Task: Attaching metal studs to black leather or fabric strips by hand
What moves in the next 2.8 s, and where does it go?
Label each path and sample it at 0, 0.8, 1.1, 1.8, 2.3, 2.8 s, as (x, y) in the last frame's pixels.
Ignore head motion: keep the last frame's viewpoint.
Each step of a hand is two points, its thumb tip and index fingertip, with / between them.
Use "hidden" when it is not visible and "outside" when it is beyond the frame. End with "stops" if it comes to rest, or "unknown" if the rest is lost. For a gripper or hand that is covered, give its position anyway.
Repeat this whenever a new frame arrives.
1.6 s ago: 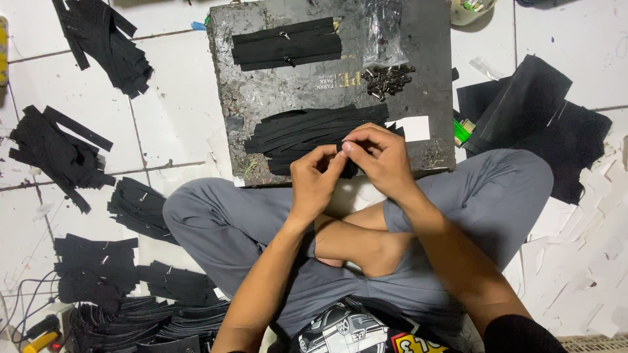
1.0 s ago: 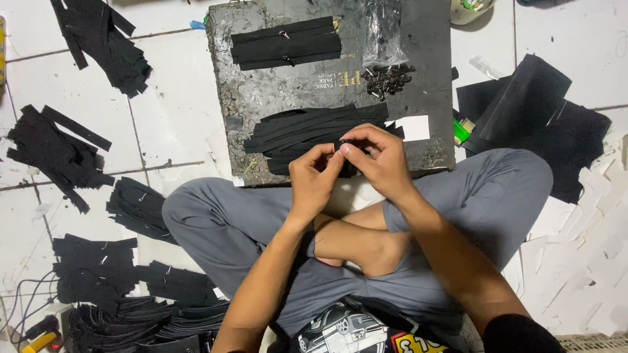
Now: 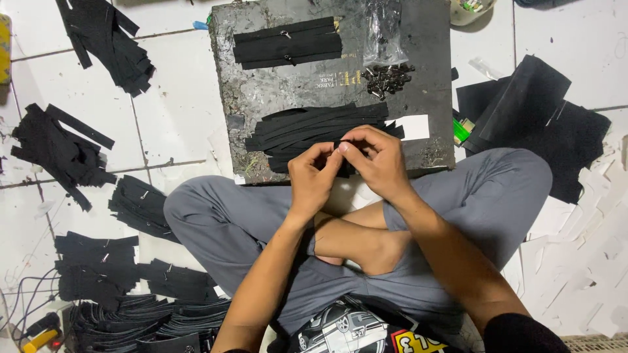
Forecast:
black fabric zipper strip: (344, 161) (338, 164) (336, 162) (338, 164) (337, 161) (330, 155)
left hand: (340, 152)/(340, 153) (334, 148)/(335, 150) (327, 145)/(331, 147) (333, 149)/(335, 147) (329, 144)/(330, 144) (318, 140)/(323, 137)
right hand: (342, 147)/(343, 141) (342, 157)/(343, 154) (338, 160)/(339, 157) (338, 155)/(340, 151) (338, 152)/(338, 149) (338, 157)/(338, 144)

